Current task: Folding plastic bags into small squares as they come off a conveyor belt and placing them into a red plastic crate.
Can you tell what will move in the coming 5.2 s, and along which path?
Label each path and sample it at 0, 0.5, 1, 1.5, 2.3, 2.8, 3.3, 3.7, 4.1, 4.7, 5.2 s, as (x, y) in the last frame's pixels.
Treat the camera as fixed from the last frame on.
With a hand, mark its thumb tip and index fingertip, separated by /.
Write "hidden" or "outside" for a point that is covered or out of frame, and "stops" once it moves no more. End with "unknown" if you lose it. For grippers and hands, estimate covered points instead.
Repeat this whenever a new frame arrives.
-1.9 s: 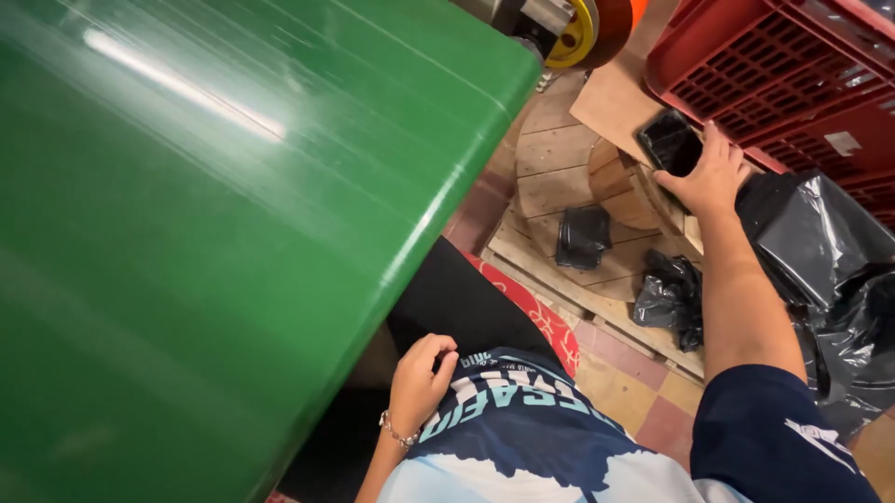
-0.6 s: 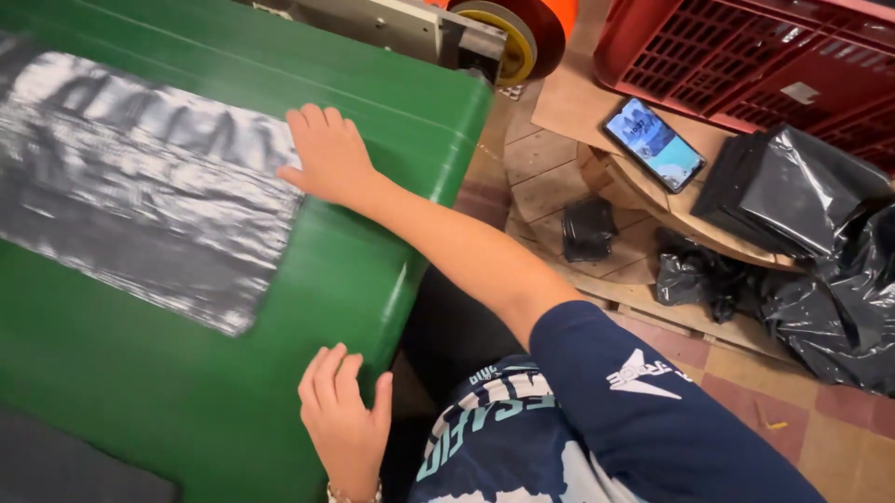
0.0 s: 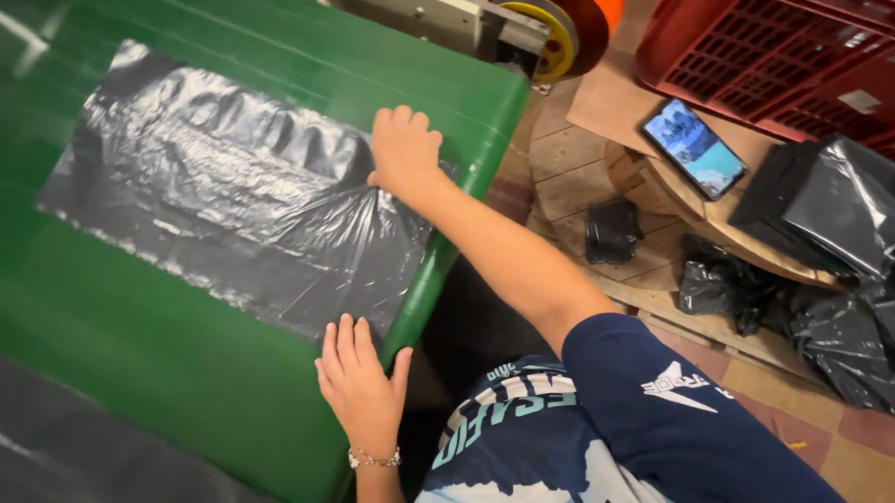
black plastic bag: (245, 196) (237, 205) (295, 250) (322, 248) (337, 229) (337, 263) (354, 259) (340, 276) (366, 244) (361, 236) (359, 226)
left hand: (407, 347)/(361, 323) (424, 314)/(351, 307) (344, 432)/(338, 445) (128, 294)/(153, 287) (263, 261)/(247, 259) (301, 320)/(271, 296) (282, 396)/(247, 384) (322, 374)/(324, 383) (263, 247)/(326, 287) (302, 264)/(299, 279) (321, 464)/(251, 462)
right hand: (365, 183)/(391, 127) (362, 158)/(351, 121) (442, 227)/(420, 224) (330, 154)/(340, 151) (303, 154)/(292, 116) (373, 217)/(353, 216) (402, 232)/(388, 242) (389, 323)/(334, 311) (409, 294)/(417, 307) (355, 266)/(345, 262) (322, 313)/(288, 277)

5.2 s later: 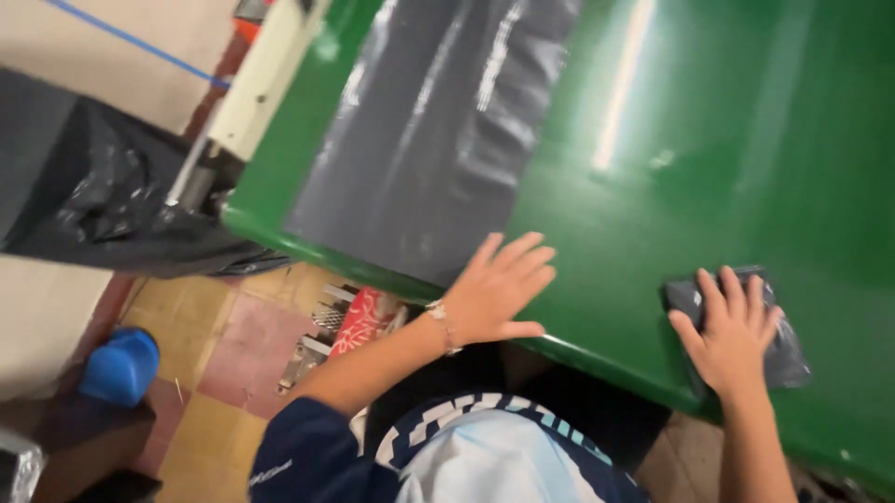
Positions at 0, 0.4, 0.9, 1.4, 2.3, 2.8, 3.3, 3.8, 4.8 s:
black plastic bag: (441, 126) (428, 134) (426, 138) (422, 126) (466, 178) (489, 150) (492, 153) (484, 145) (503, 200)
left hand: (541, 334)/(548, 272) (455, 311)/(442, 243) (445, 280)/(435, 245) (440, 256)/(431, 248) (368, 282)/(372, 268) (418, 58)/(408, 53) (421, 63)/(401, 20) (471, 145)/(479, 129) (446, 282)/(439, 275)
right hand: (674, 315)/(702, 275) (516, 260)/(502, 230) (521, 255)/(514, 229) (496, 261)/(498, 213) (556, 307)/(540, 296) (571, 98)/(570, 95) (547, 82)/(576, 38) (544, 84)/(551, 50) (461, 270)/(450, 242)

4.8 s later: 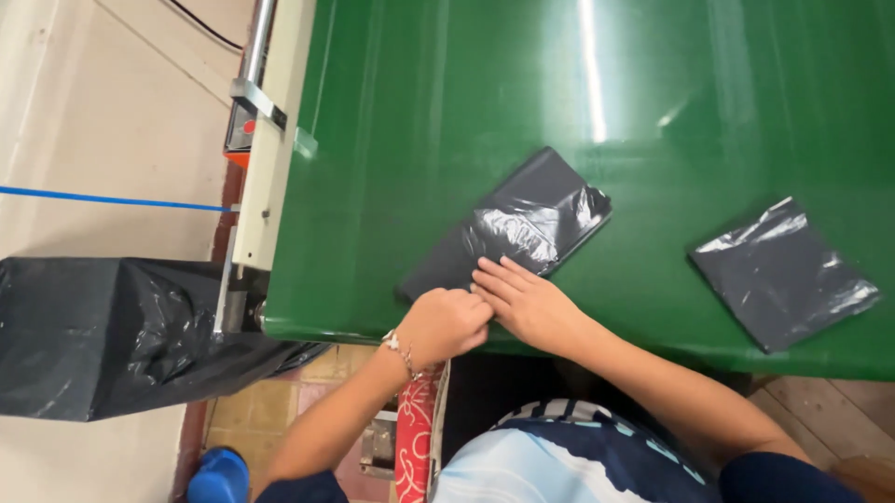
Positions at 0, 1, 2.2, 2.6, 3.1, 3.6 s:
black plastic bag: (783, 272) (783, 272) (806, 304) outside outside hidden
black plastic bag: (510, 231) (559, 220) (812, 289) outside outside outside
left hand: (484, 324)/(476, 319) (520, 202)/(509, 194) (764, 256)/(761, 238) outside (744, 491)/(754, 486) (724, 489)/(734, 479)
right hand: (494, 309)/(475, 287) (593, 270)/(604, 242) (818, 321)/outside outside outside outside

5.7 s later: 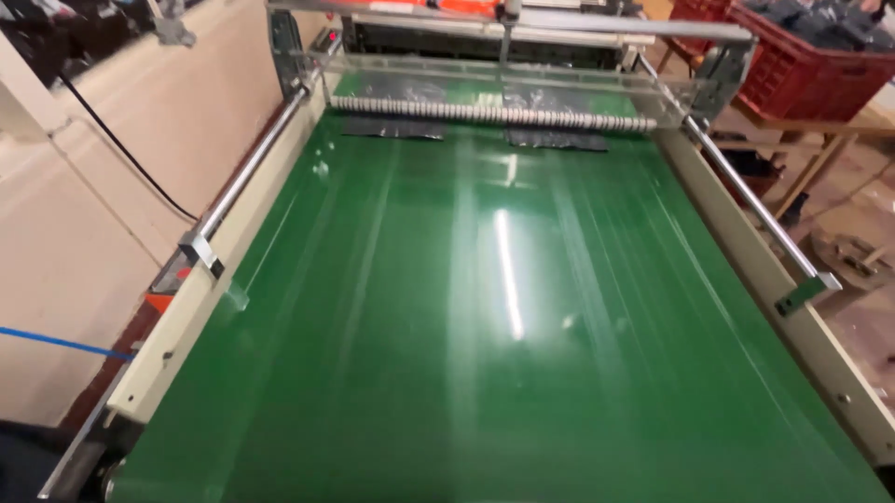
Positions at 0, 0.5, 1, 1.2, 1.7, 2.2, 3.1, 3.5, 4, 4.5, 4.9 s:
black plastic bag: (555, 134) (555, 134) (555, 134) (622, 345) (615, 344) (621, 338) (630, 348) (637, 363) (633, 356) (642, 358) (624, 381)

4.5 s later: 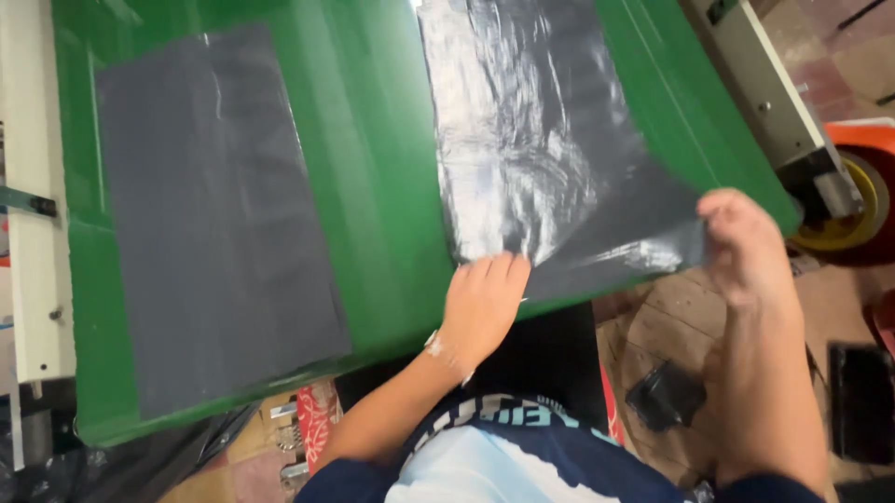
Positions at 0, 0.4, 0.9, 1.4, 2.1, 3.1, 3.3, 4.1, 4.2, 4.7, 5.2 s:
black plastic bag: (545, 147) (529, 173) (515, 152) (521, 154) (513, 186) (522, 200) (552, 205) (564, 194) stops
left hand: (503, 277)/(518, 267) (461, 243)/(484, 212) (433, 124)/(404, 103) (479, 124)/(452, 75) (409, 154)/(410, 156) (475, 266)/(463, 265) (514, 204)/(511, 227) (519, 189)/(505, 181) (492, 240)/(472, 214) (327, 376)/(283, 321) (298, 322)/(288, 311)
right hand: (709, 222)/(706, 208) (668, 211)/(664, 207) (594, 91)/(601, 87) (562, 92)/(576, 71) (595, 196)/(590, 190) (487, 274)/(482, 228) (532, 270)/(527, 264) (549, 252)/(563, 217) (536, 259)/(550, 214) (330, 316)/(309, 288) (312, 301)/(257, 285)

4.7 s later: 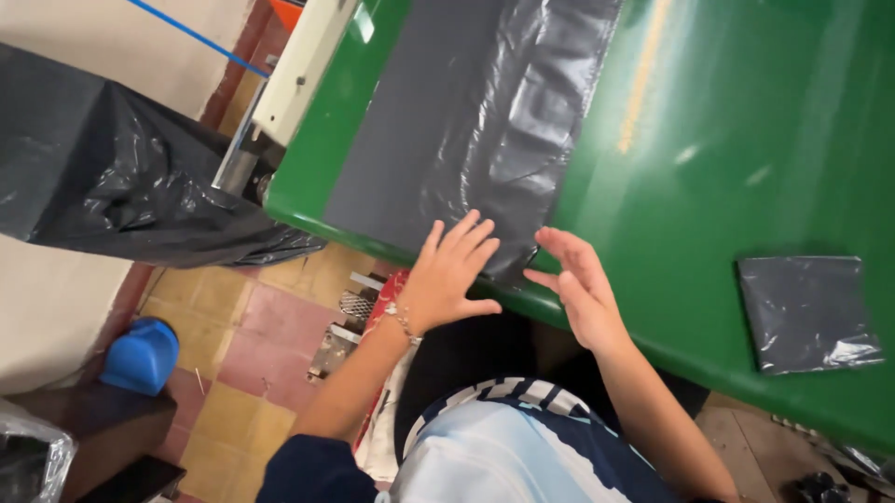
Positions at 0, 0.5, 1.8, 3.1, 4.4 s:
black plastic bag: (475, 119) (472, 116) (543, 156) (516, 188) (570, 207)
left hand: (505, 316)/(497, 241) (505, 250)/(507, 237) (471, 48)/(462, 41) (455, 179)/(456, 150) (550, 139)/(543, 191)
right hand: (563, 274)/(554, 234) (531, 243)/(511, 199) (657, 120)/(653, 109) (613, 204)/(607, 199) (592, 256)/(585, 257)

